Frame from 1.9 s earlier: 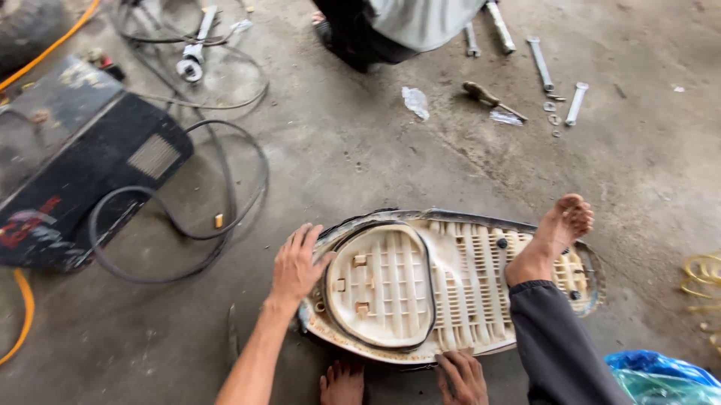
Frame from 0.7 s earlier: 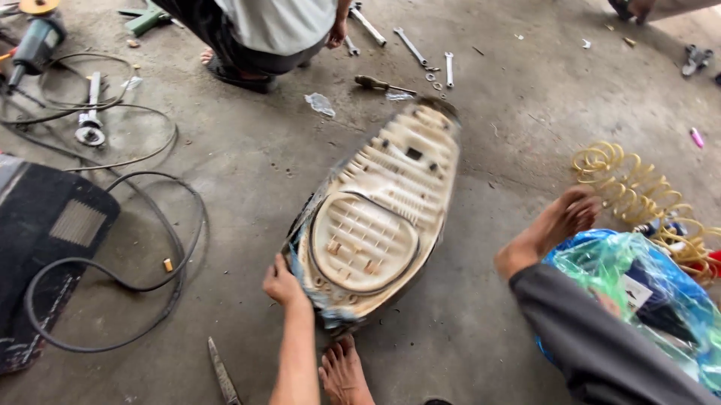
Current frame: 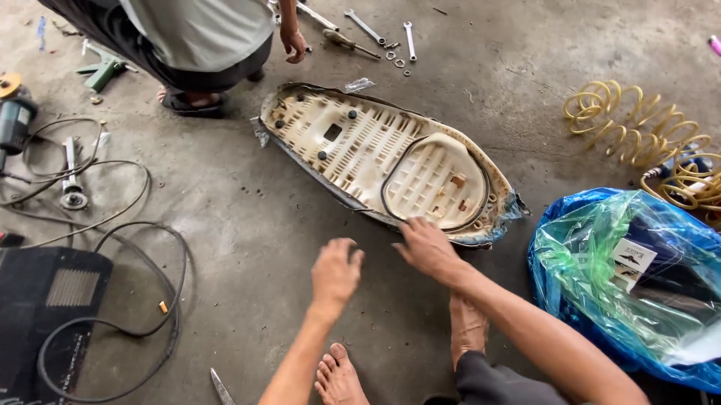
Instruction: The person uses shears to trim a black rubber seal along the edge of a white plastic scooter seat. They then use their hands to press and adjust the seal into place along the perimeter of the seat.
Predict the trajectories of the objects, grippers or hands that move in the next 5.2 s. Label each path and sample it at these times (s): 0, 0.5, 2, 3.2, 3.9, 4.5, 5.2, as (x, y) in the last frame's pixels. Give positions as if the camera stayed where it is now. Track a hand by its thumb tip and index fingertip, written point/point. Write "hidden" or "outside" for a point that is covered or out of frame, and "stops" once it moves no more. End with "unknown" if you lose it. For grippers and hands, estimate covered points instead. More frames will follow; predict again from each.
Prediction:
white plastic scooter seat: (389, 166) (391, 187) (384, 210) (382, 232) (397, 216) (391, 215) (394, 208)
left hand: (360, 252)/(356, 245) (390, 251)/(390, 238) (372, 261)/(376, 244) (380, 297)/(377, 298) (382, 291)/(377, 271) (396, 283)/(392, 275) (394, 282)/(392, 283)
right hand: (399, 245)/(400, 224) (419, 261)/(416, 253) (415, 283)/(420, 268) (402, 299)/(405, 299) (455, 269)/(451, 266) (417, 275)/(420, 275) (417, 274)/(418, 274)

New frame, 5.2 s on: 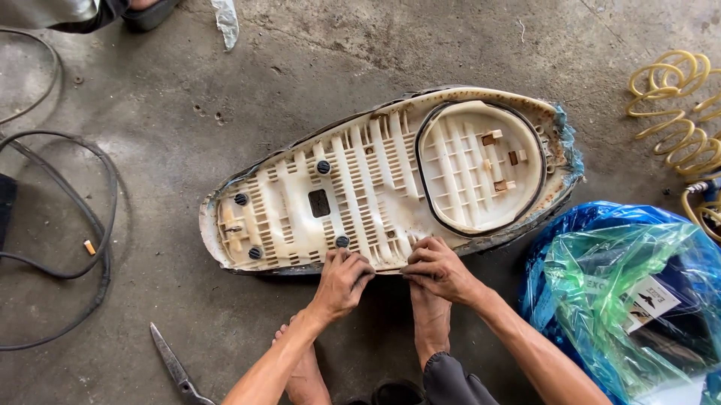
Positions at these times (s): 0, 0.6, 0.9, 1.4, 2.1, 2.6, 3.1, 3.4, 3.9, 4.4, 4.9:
left hand: (374, 275)/(371, 275) (350, 274)/(346, 260) (345, 272)/(342, 268) (345, 280)/(342, 282) (315, 276)/(318, 267) (330, 276)/(331, 271) (327, 282)/(330, 279) (304, 285)/(301, 269) (295, 287)/(294, 277) (295, 286)/(293, 286) (300, 292)/(295, 288)
right hand: (405, 275)/(405, 274) (362, 268)/(365, 267) (363, 272)/(365, 273) (366, 279)/(367, 282) (335, 274)/(340, 273) (336, 275)/(343, 279) (335, 280)/(339, 281) (331, 286)/(333, 277) (310, 284)/(315, 274) (313, 282)/(317, 280) (316, 287)/(326, 280)

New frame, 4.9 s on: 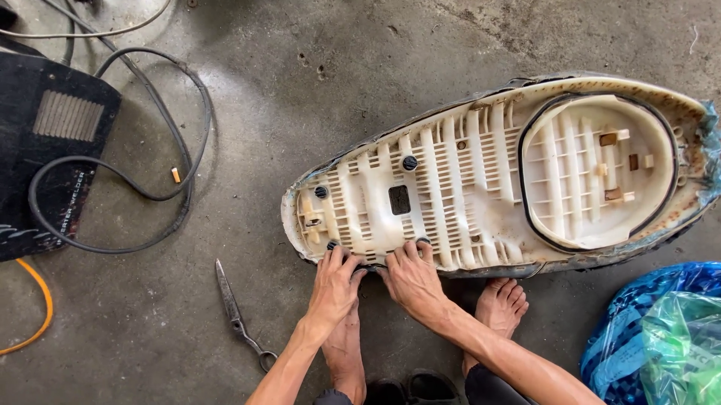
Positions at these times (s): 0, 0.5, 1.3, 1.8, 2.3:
white plastic scooter seat: (501, 180) (499, 181) (495, 180) (499, 179) (475, 193)
left hand: (366, 272)/(361, 267) (363, 268)/(359, 271) (350, 307)/(354, 295) (348, 297)/(352, 289) (276, 288)/(267, 276)
right hand: (381, 271)/(393, 267) (385, 274)/(387, 273) (386, 291)/(376, 281) (394, 302)/(380, 285) (424, 308)/(405, 292)

